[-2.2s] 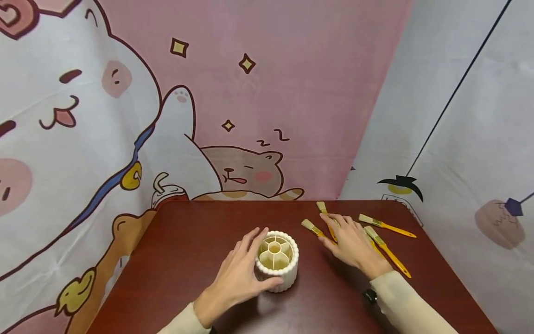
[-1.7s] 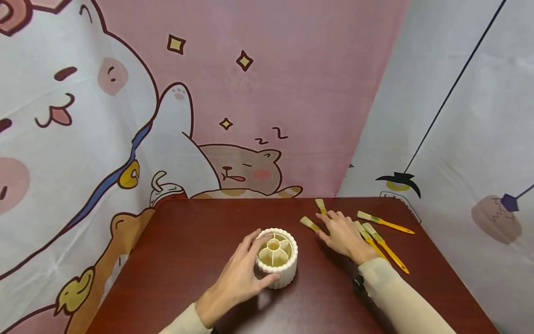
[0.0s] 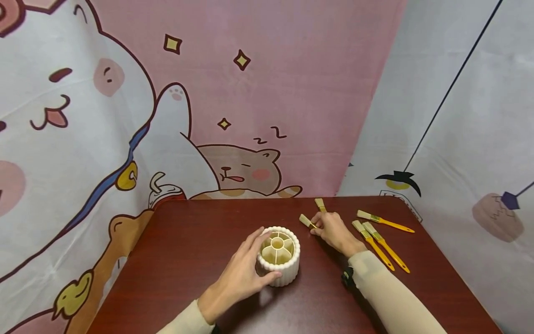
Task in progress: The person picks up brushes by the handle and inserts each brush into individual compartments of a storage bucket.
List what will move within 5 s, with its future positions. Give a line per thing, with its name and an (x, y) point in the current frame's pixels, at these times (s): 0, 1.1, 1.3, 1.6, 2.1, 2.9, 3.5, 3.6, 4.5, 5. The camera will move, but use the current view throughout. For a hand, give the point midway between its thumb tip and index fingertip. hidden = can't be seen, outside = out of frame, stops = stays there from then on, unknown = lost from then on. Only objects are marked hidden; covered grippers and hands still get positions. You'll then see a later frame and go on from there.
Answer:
yellow-handled paint brush: (319, 231) (317, 229) (315, 228) (311, 229) (302, 233) (286, 242) (280, 254) (280, 255) (280, 259) (279, 259)
right hand: (317, 228) (317, 222) (316, 223) (314, 225) (306, 231) (293, 243) (287, 255) (286, 258) (288, 263) (287, 264)

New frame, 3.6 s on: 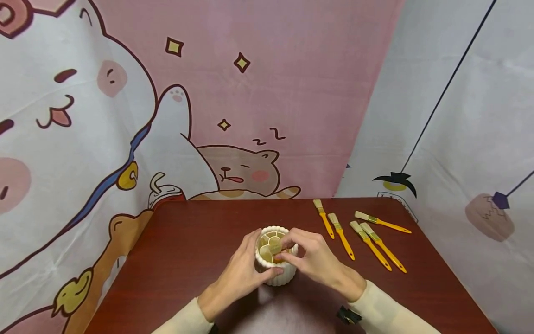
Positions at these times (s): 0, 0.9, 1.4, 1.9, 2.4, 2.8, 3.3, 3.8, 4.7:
yellow-handled paint brush: (278, 253) (278, 258) (277, 258) (275, 257) (271, 256) (265, 256) (263, 254) stops
right hand: (284, 256) (286, 261) (285, 262) (300, 241) (316, 228) (324, 221) (332, 217) stops

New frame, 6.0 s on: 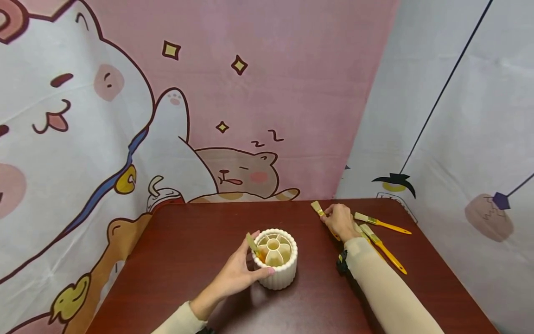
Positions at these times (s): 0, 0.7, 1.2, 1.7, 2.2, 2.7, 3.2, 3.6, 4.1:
yellow-handled paint brush: (325, 219) (322, 217) (321, 214) (318, 217) (316, 222) (315, 224) (310, 226) (302, 229) (292, 234)
right hand: (329, 216) (326, 215) (324, 213) (321, 211) (319, 212) (318, 214) (314, 218) (307, 223) (300, 231)

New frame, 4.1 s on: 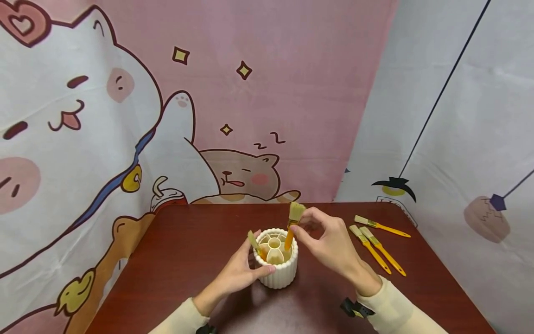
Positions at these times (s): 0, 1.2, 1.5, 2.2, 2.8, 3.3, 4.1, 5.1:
yellow-handled paint brush: (292, 227) (276, 251) (274, 253) (274, 256) (270, 256) stops
right hand: (300, 228) (283, 252) (282, 256) (281, 260) (280, 261) (282, 260) (305, 237) (327, 226)

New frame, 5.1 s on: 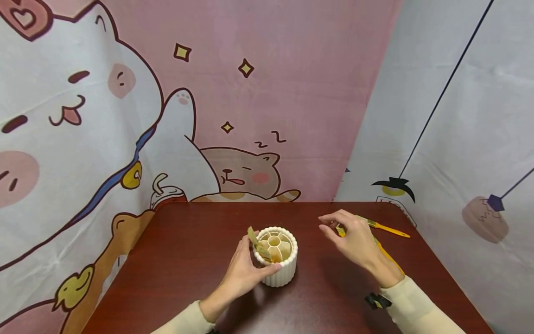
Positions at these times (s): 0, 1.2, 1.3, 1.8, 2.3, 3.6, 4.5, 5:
yellow-handled paint brush: (256, 243) (257, 240) (257, 240) (257, 238) (257, 237) (259, 232) stops
yellow-handled paint brush: (268, 255) (266, 254) (266, 254) (264, 254) (263, 253) (259, 250) stops
right hand: (327, 225) (337, 224) (337, 224) (342, 225) (346, 227) (347, 231) stops

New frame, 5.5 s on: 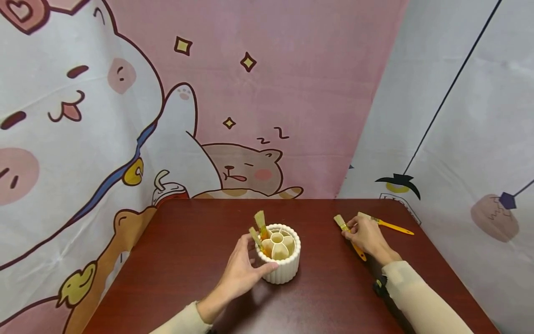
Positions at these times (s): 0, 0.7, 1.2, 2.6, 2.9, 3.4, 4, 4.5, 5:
yellow-handled paint brush: (350, 238) (348, 235) (342, 234) (313, 231) (309, 231) (299, 232) (284, 235) (279, 242) (279, 247)
right hand: (353, 232) (347, 230) (341, 226) (319, 228) (314, 229) (306, 232) (293, 236) (287, 242) (287, 247)

